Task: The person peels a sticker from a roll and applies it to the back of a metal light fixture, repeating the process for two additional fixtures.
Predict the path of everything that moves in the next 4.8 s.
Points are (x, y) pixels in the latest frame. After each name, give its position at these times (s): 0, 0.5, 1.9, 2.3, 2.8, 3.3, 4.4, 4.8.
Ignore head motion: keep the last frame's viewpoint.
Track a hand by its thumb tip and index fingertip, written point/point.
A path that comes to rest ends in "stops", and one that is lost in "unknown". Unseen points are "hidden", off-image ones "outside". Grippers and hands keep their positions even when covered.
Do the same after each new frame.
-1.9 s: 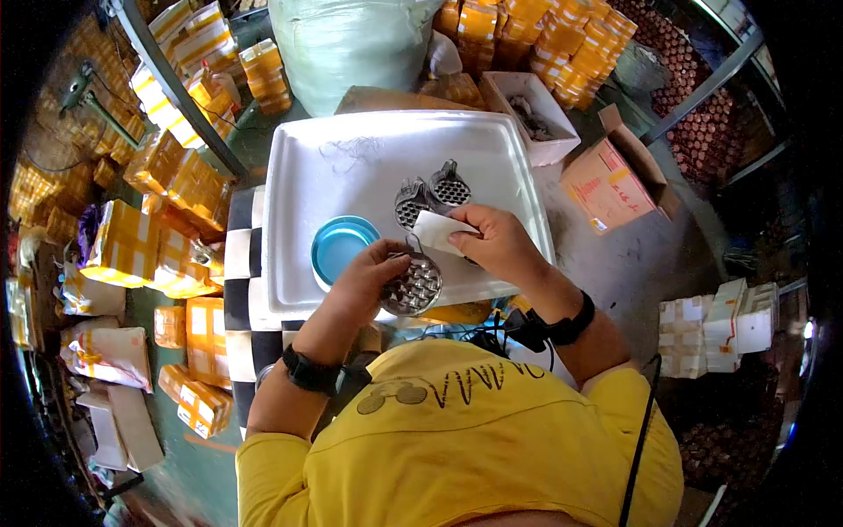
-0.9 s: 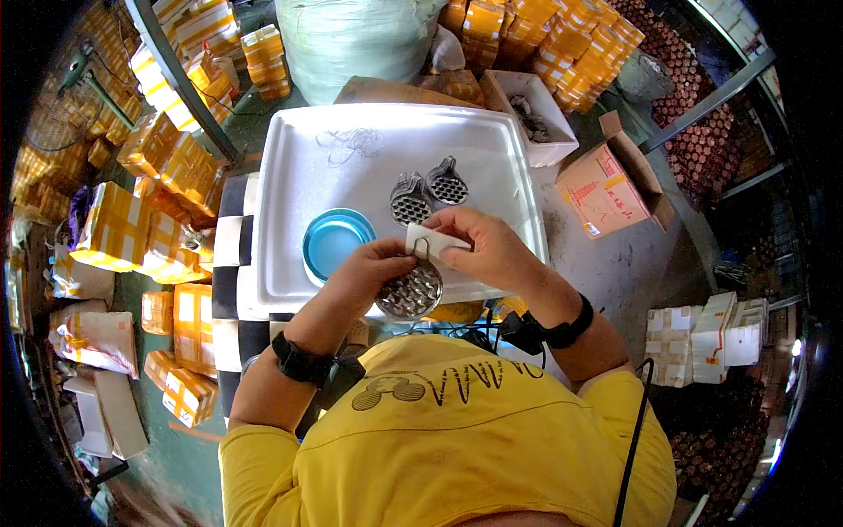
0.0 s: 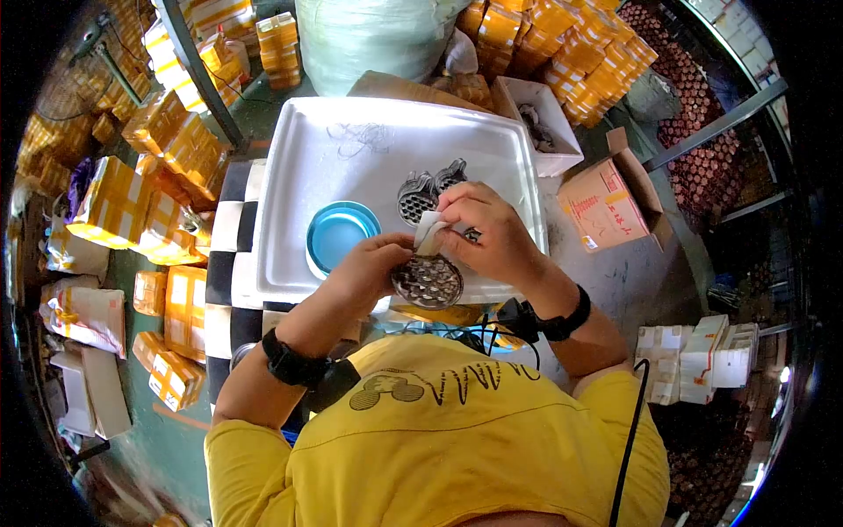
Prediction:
round perforated metal fixture: (428, 281) (433, 277) (425, 286) (426, 285) (423, 289) (425, 305) (477, 247) (477, 247)
white sticker: (429, 233) (433, 231) (431, 232) (432, 229) (431, 237) (437, 255) (477, 233) (489, 226)
left hand: (410, 248)/(423, 245) (416, 250)/(432, 244) (421, 253)/(425, 253) (418, 250)/(425, 250) (420, 257)/(416, 254) (434, 263)/(424, 262) (349, 243)/(354, 243) (356, 290)/(355, 291)
right hand: (443, 234)/(450, 224) (443, 231)/(451, 220) (434, 247)/(430, 227) (435, 237)/(436, 228) (427, 245)/(430, 239) (444, 266)/(443, 259) (481, 224)/(484, 216) (387, 286)/(392, 278)

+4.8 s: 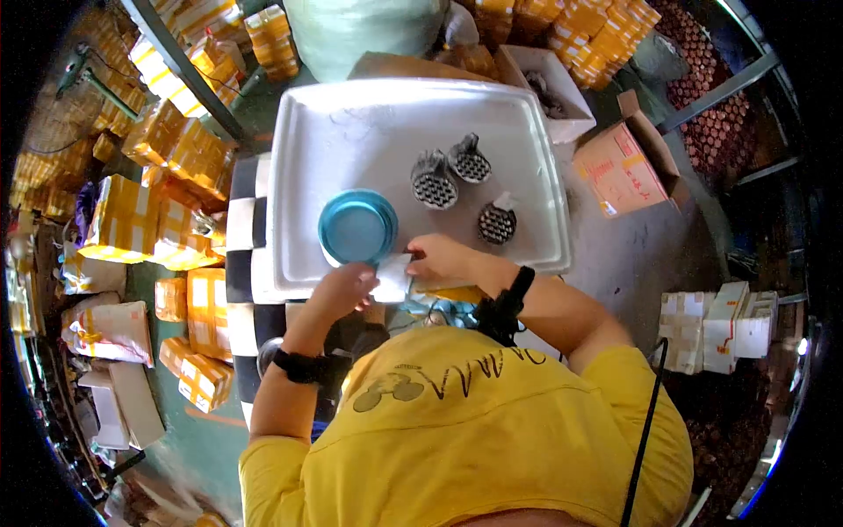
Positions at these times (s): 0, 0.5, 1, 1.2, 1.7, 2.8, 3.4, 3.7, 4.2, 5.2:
round perforated metal fixture: (435, 190) (435, 190) (435, 190) (435, 190) (435, 190) (428, 190) (422, 274) (415, 278) (416, 277) (428, 278)
white sticker: hidden hidden hidden (400, 258) (398, 254) (524, 214) (455, 224) (440, 233) (440, 238) (428, 240)
left hand: (376, 279)/(375, 280) (377, 241)/(376, 249) (384, 228)/(401, 230) (378, 225)/(397, 227) (377, 227)/(397, 224) (407, 171)/(400, 168) (422, 250)/(428, 241) (417, 254)/(425, 240) (417, 248)/(428, 242) (412, 256)/(426, 245)
right hand: (408, 273)/(412, 263) (408, 250)/(413, 236) (409, 239)/(403, 223) (408, 239)/(404, 226) (428, 256)/(427, 255) (546, 223)/(544, 223) (472, 216)/(468, 204) (453, 227)/(446, 214) (455, 243)/(443, 221) (438, 234)/(437, 226)

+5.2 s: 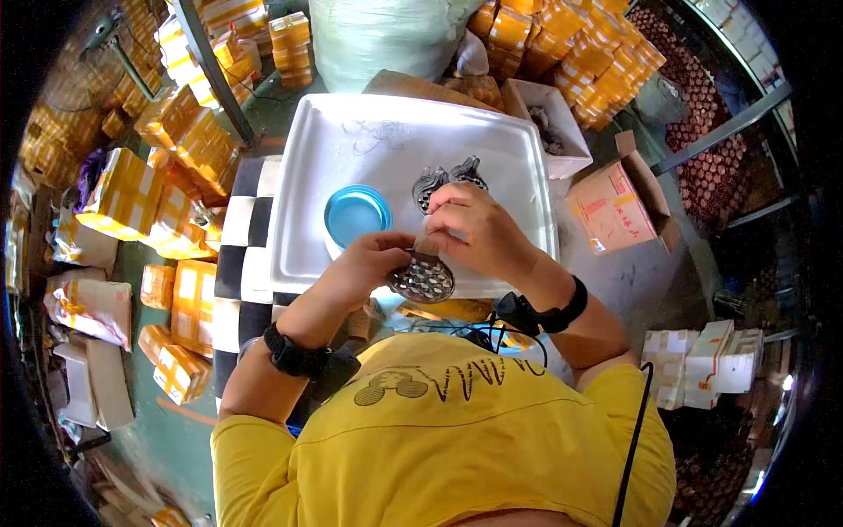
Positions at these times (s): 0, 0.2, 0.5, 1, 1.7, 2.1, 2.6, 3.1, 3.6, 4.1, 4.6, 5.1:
round perforated metal fixture: (423, 279) (423, 278) (420, 275) (420, 268) (431, 271) (430, 278) (438, 303) (440, 321) (492, 246) stops
white sticker: (427, 244) (425, 243) (424, 235) (430, 217) (439, 222) (431, 239) (444, 257) (453, 285) (503, 223) stops
left hand: (412, 255)/(424, 248) (413, 252)/(426, 246) (417, 245)/(425, 241) (415, 234)/(420, 229) (429, 235)/(429, 219) (446, 248)/(448, 246) (454, 271)/(451, 269) (454, 289)/(446, 285) (383, 277)/(364, 276) (379, 252)/(387, 271) (370, 234)/(381, 253) (385, 230)/(402, 235)
right hand: (438, 236)/(439, 227) (434, 233)/(436, 225) (432, 228)/(436, 223) (443, 227)/(446, 176) (444, 225)/(454, 216) (450, 236)/(445, 234) (457, 262)/(459, 254) (467, 282)/(466, 275) (449, 258)/(459, 257) (413, 257)/(410, 252) (416, 241)/(418, 241) (410, 247)/(411, 227)

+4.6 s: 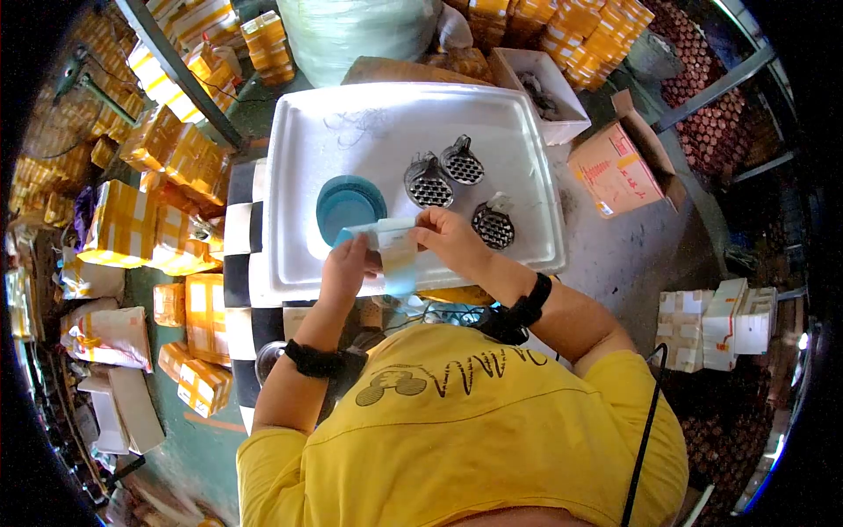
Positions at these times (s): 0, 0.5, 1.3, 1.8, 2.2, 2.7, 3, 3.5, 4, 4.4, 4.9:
round perforated metal fixture: (431, 192) (431, 192) (431, 192) (431, 192) (430, 189) (405, 188) (414, 219) (417, 254) stops
white sticker: (398, 260) (401, 264) (402, 259) (506, 202) (539, 218) (534, 210) (506, 207) (464, 199) (449, 218) stops
left hand: (363, 232)/(378, 249) (377, 228)/(396, 229) (378, 231)/(395, 231) (405, 224)/(382, 232) (420, 196)/(400, 187) (392, 173)/(388, 169) (409, 195)/(412, 192) (416, 235)/(426, 223) (416, 236)/(425, 217) (419, 235)/(430, 219) (415, 241)/(427, 220)
right hand: (411, 236)/(413, 234) (405, 243)/(403, 222) (414, 234)/(412, 230) (518, 207)/(527, 202) (554, 227)/(556, 218) (549, 221)/(547, 219) (524, 211)/(519, 207) (481, 199)/(482, 191) (466, 217)/(461, 210) stops

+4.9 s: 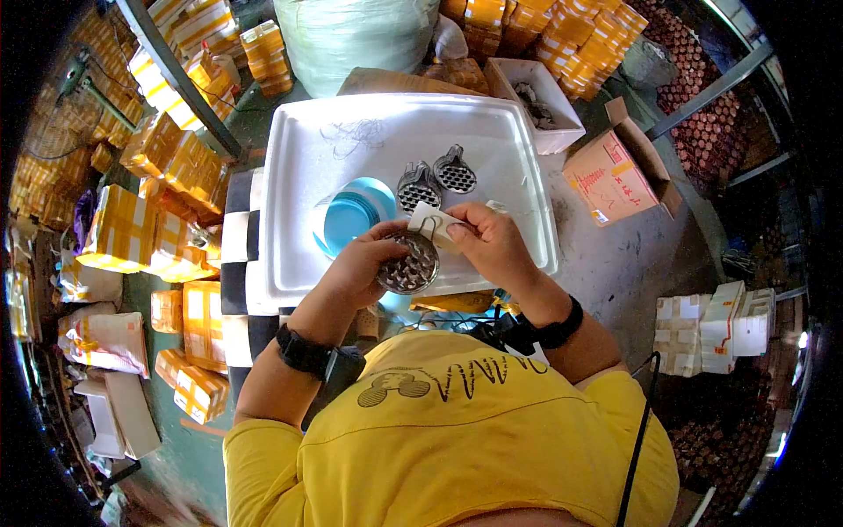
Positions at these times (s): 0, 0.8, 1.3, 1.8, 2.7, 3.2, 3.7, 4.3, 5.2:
round perforated metal fixture: (407, 262) (399, 265) (407, 264) (409, 256) (410, 241) (410, 242) (417, 246) (422, 257) (426, 309)
white sticker: (436, 225) (435, 235) (414, 219) (415, 210) (425, 185) (426, 191) (432, 196) (424, 209) (445, 266)
left hand: (406, 248)/(417, 228) (396, 249)/(413, 228) (402, 242)/(408, 223) (404, 233)/(410, 213) (407, 207)/(409, 198) (407, 210)/(407, 198) (406, 217)/(415, 203) (404, 247)/(413, 223) (433, 269)/(427, 271)
right hand: (452, 229)/(445, 221) (469, 226)/(439, 214) (435, 223)/(436, 214) (425, 215)/(432, 206) (426, 194)/(432, 161) (423, 199)/(430, 190) (431, 200)/(440, 199) (423, 221)/(428, 215) (443, 266)/(443, 260)

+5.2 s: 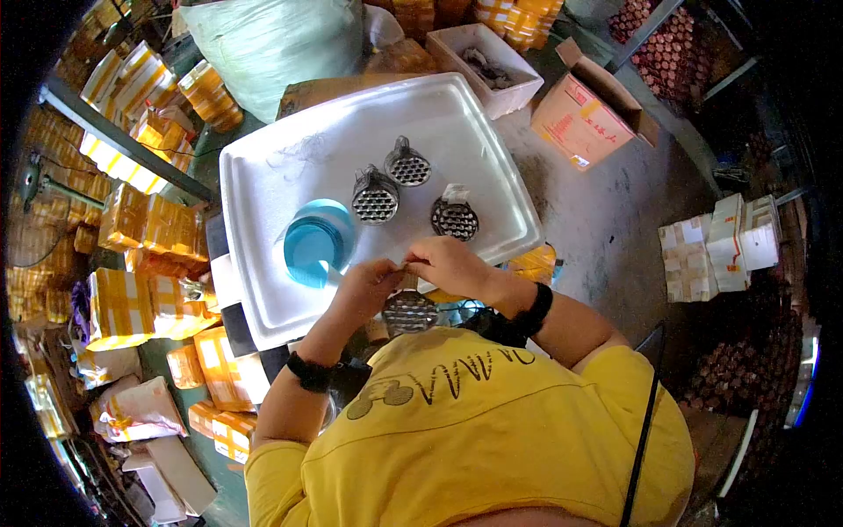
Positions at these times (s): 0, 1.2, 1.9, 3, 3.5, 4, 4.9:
round perforated metal fixture: (410, 312) (454, 220) (454, 220) (454, 220) (454, 220) (454, 220) hidden
round perforated metal fixture: (375, 203) (375, 203) (375, 203) (375, 203) (375, 203) (375, 203) (366, 284)
sticker roll with blue backing: (314, 250) (305, 240) (283, 261) (297, 253) (304, 245) stops
white sticker: (407, 273) (449, 196) stops
white sticker: hidden hidden hidden (331, 280) (422, 192) (480, 196) (387, 242)
left hand: (401, 275)/(397, 277) (332, 285)/(338, 272) (290, 274)/(309, 273) (296, 257)/(321, 263) (305, 261)/(296, 266) (367, 205)/(347, 195) (362, 269)/(369, 245)
right hand: (407, 271)/(408, 264) (357, 276)/(352, 286) (329, 289)/(322, 285) (336, 262)/(328, 254) (450, 189)/(448, 183) (501, 203)/(507, 189) (406, 240)/(386, 229)

